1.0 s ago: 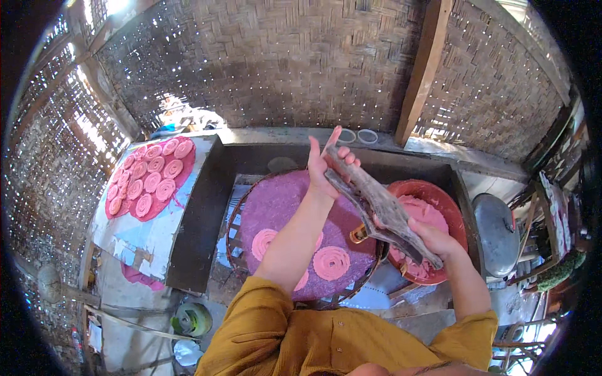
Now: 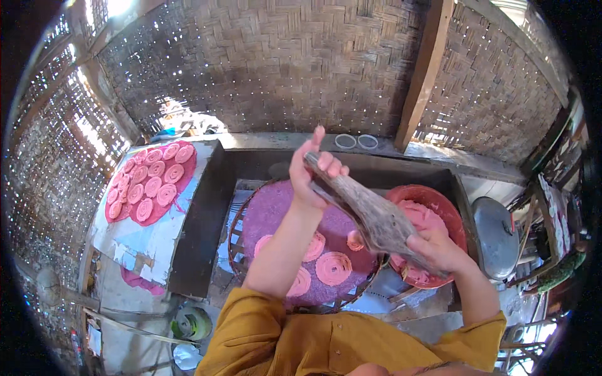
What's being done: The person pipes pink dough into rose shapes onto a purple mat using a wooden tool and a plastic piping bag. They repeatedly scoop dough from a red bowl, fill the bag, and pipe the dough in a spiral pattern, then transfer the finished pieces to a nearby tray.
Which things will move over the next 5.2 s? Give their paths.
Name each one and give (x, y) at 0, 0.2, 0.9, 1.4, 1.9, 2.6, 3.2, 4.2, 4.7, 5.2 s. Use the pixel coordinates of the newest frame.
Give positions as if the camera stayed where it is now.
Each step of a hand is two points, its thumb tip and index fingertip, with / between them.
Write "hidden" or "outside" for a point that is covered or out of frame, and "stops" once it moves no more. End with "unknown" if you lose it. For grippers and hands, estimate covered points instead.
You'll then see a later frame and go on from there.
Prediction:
wooden dough press with brass nozzle: (379, 218) (392, 210) (389, 203) (409, 204) (380, 195) (367, 207) (381, 221) (402, 233) (412, 228) (420, 232)
left hand: (307, 141)/(322, 124) (313, 137)/(328, 121) (312, 129)/(327, 114) (322, 104)/(347, 78) (295, 102)/(318, 81) (284, 108)/(312, 93) (307, 109)/(341, 104) (365, 223)/(362, 235) (368, 230)/(361, 236) (359, 255)/(368, 240)
right hand: (411, 237)/(407, 246) (422, 234)/(420, 238) (416, 231)/(418, 231) (441, 237)/(438, 228) (404, 225)/(411, 225) (397, 238)/(402, 243) (414, 253)/(404, 264) (418, 264)/(406, 278) (422, 259)/(409, 269) (431, 262)/(415, 272)

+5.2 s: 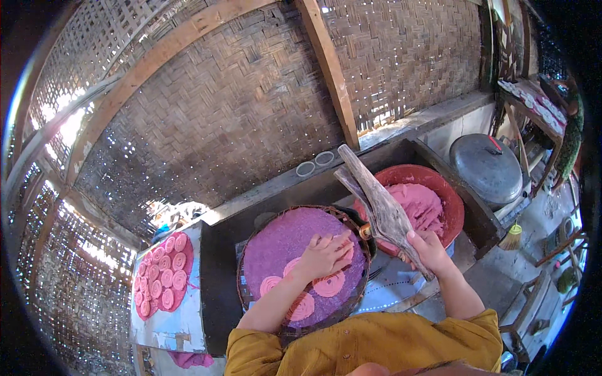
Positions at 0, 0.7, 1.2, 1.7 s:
wooden dough press with brass nozzle: (385, 213) (256, 269) (195, 341) (190, 337)
round woven tray with purple mat: (304, 266) (306, 265) (321, 250) (340, 239)
left hand: (349, 260)/(350, 243) (274, 262)/(253, 248) (202, 330)/(204, 317) (199, 332)/(199, 314)
right hand: (409, 233)/(403, 249) (361, 272)/(359, 256) (364, 300)/(373, 286) (401, 215)/(407, 209)

